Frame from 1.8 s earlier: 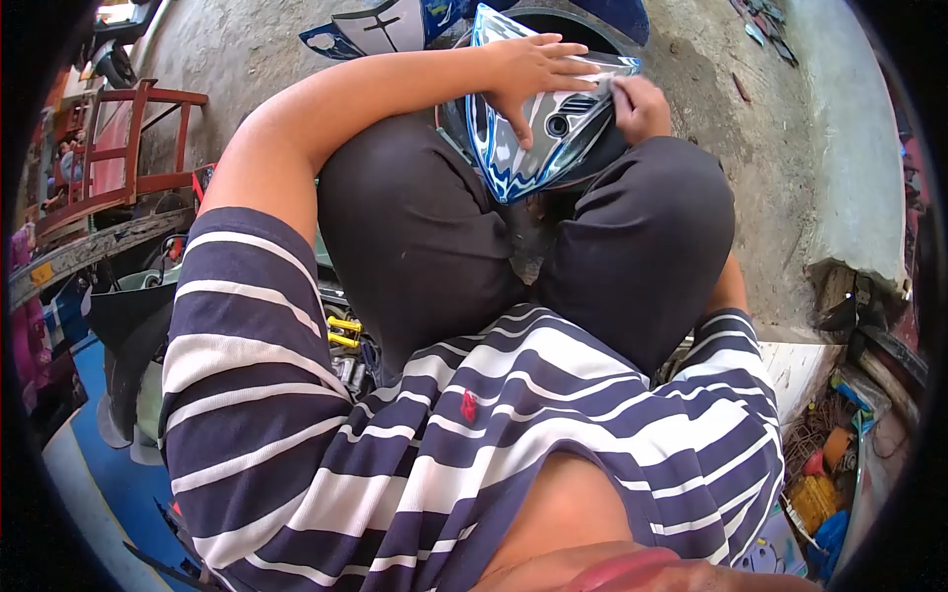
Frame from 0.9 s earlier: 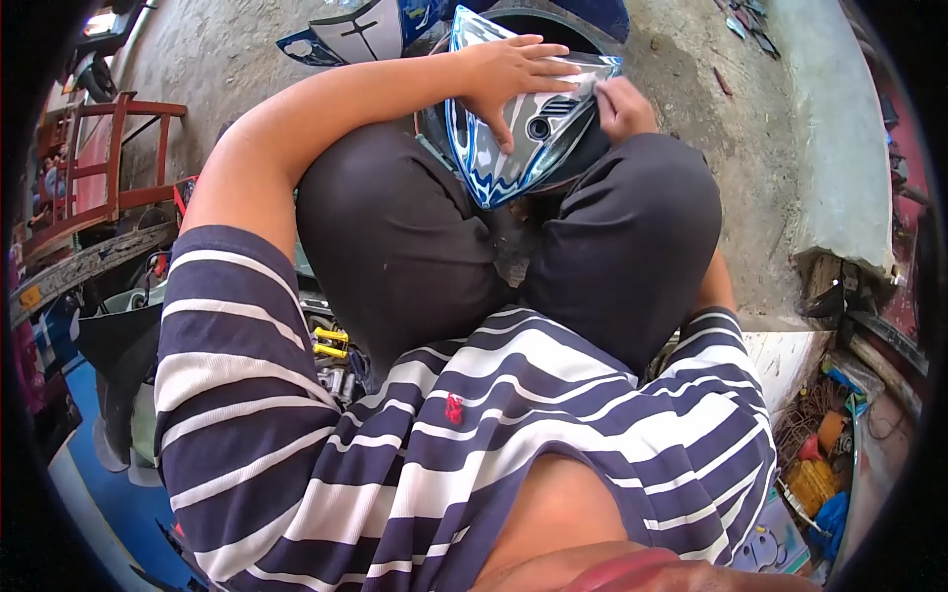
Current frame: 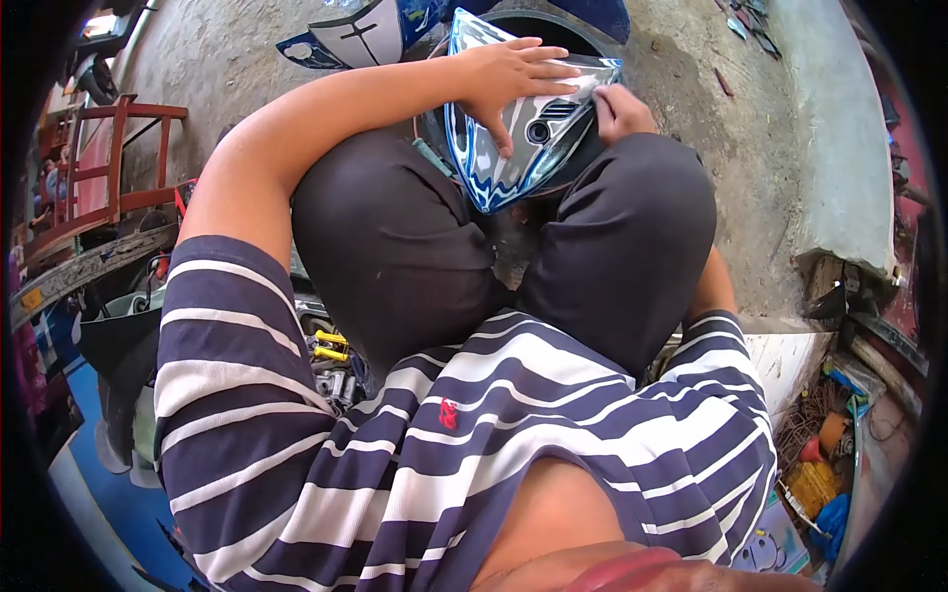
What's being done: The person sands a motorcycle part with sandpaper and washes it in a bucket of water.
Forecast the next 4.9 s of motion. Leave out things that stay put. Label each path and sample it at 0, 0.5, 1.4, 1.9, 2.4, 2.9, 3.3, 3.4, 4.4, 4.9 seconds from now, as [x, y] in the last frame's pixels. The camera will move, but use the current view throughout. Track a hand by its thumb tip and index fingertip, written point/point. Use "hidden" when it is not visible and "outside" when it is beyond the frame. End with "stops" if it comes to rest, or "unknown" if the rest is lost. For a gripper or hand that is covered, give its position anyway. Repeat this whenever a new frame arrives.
small piece of sandpaper: [594, 90] [601, 80] [613, 73] [598, 83] [598, 84] [578, 99] [572, 104] [564, 115] [560, 115] [585, 104]
right hand: [593, 97]/[594, 90] [600, 87]/[600, 80] [614, 76]/[615, 70] [602, 86]/[601, 80] [605, 84]/[605, 78] [582, 100]/[583, 91] [575, 112]/[576, 104] [567, 122]/[567, 115] [565, 125]/[562, 111] [591, 110]/[588, 102]

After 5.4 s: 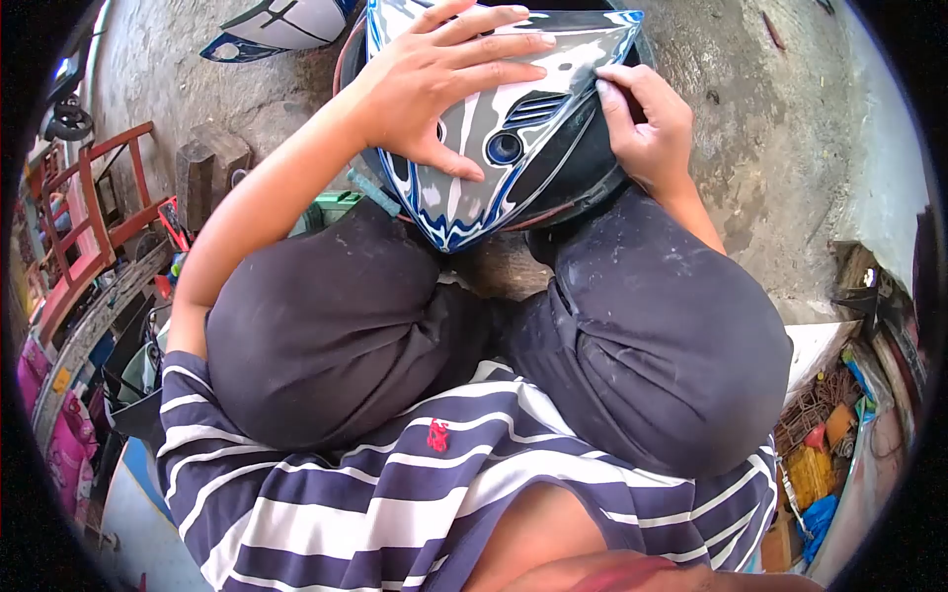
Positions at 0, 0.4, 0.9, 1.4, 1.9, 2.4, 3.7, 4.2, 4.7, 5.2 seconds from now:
small piece of sandpaper: [598, 77] [563, 100] [562, 113] [524, 126] [542, 118] [576, 78] [554, 111] [552, 112] [526, 117] [527, 110]
right hand: [605, 83]/[602, 73] [573, 114]/[567, 98] [575, 127]/[566, 112] [551, 137]/[537, 121] [553, 130]/[549, 120] [582, 95]/[576, 80] [588, 130]/[566, 107] [582, 132]/[561, 108] [553, 134]/[533, 113] [564, 130]/[539, 102]

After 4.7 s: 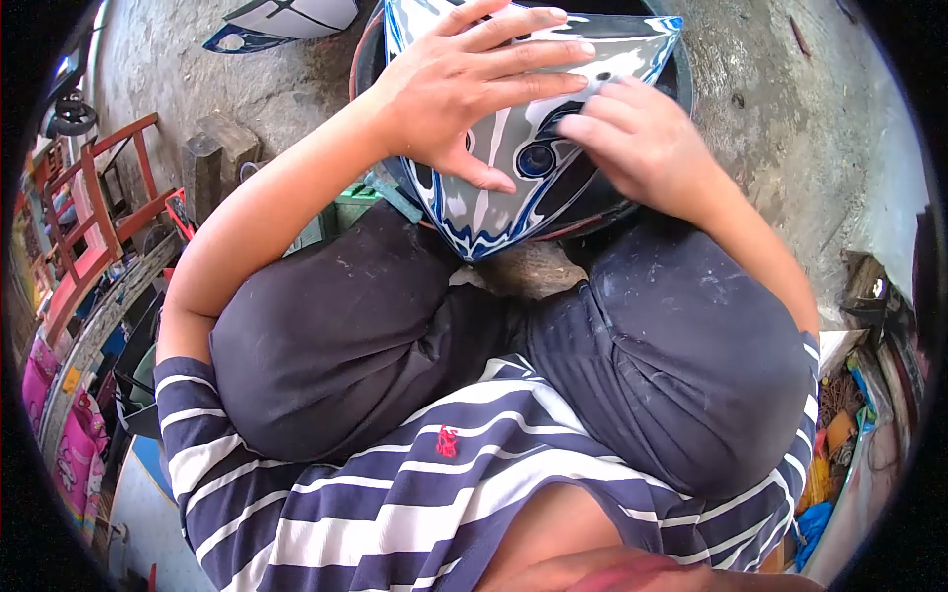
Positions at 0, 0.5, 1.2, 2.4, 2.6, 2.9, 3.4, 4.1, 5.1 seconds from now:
blue, white and grey triangular motorcycle fairing: [507, 121] [515, 115] [528, 107] [524, 106] [523, 108] [520, 108] [517, 105] [512, 100] [527, 96]
small piece of sandpaper: [561, 129] [563, 121] [641, 86] [699, 44] [683, 25] [667, 34] [683, 32] [684, 23] [713, 53]
right hand: [589, 148]/[570, 126] [600, 144]/[577, 115] [645, 98]/[647, 85] [720, 43]/[727, 15] [674, 41]/[693, 9] [667, 78]/[682, 26] [661, 68]/[662, 41] [649, 59]/[655, 47] [714, 64]/[713, 45]

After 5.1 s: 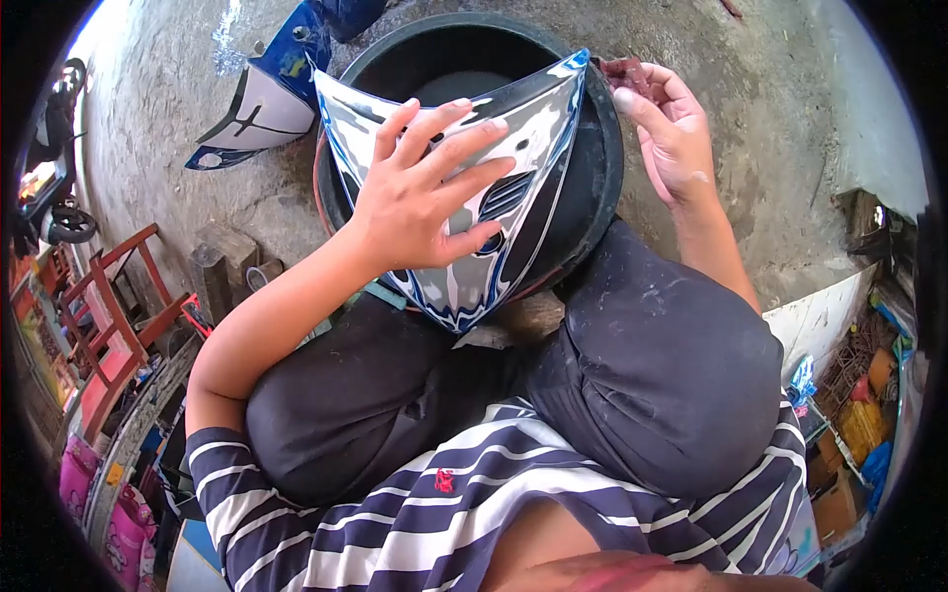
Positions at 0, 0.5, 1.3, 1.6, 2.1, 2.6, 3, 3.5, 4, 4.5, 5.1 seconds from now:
small piece of sandpaper: [624, 75] [629, 87] [583, 106] [580, 99] [576, 91] [575, 94] [573, 101] [572, 108] [569, 107] [573, 99] [564, 107]
right hand: [627, 87]/[622, 67] [624, 76]/[618, 67] [591, 110]/[585, 96] [586, 106]/[586, 93] [586, 102]/[583, 90] [583, 98]/[582, 88] [579, 107]/[578, 97] [580, 110]/[580, 100] [572, 117]/[571, 105] stops

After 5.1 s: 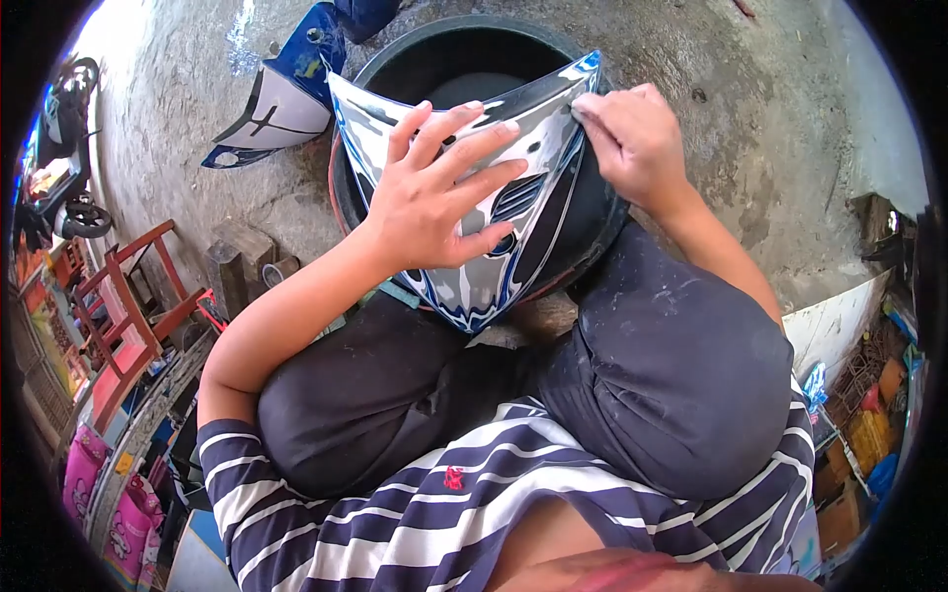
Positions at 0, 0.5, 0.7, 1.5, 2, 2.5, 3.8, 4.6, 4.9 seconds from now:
small piece of sandpaper: [576, 110] [584, 94] [580, 98] [580, 86] [584, 76] [568, 87] [577, 82] [576, 86] [575, 78]
right hand: [582, 112]/[581, 103] [589, 104]/[587, 95] [587, 102]/[586, 93] [587, 96]/[583, 81] [592, 87]/[583, 72] [587, 94]/[572, 80] [588, 92]/[576, 77] [594, 91]/[578, 76] [593, 85]/[580, 72]

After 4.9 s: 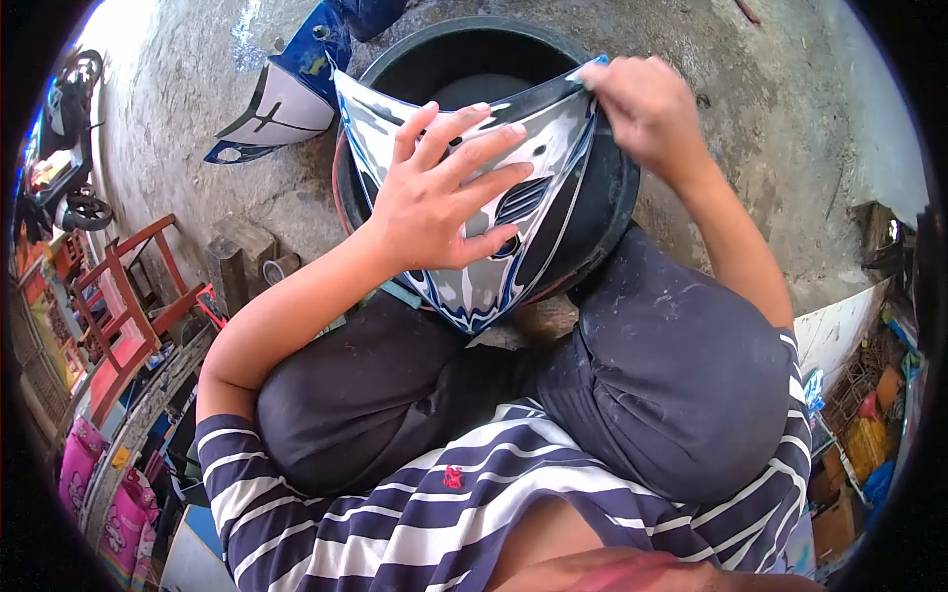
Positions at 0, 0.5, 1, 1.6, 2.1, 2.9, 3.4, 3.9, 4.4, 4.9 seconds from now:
small piece of sandpaper: [582, 81] [578, 93] [573, 98] [602, 71] [589, 89] [605, 65] [599, 72] [577, 92] [573, 85] [601, 56]
right hand: [599, 90]/[587, 76] [602, 91]/[590, 78] [586, 108]/[572, 94] [612, 80]/[605, 67] [603, 101]/[595, 86] [611, 73]/[602, 58] [606, 77]/[600, 64] [588, 96]/[581, 80] [582, 94]/[573, 81] [602, 59]/[597, 46]

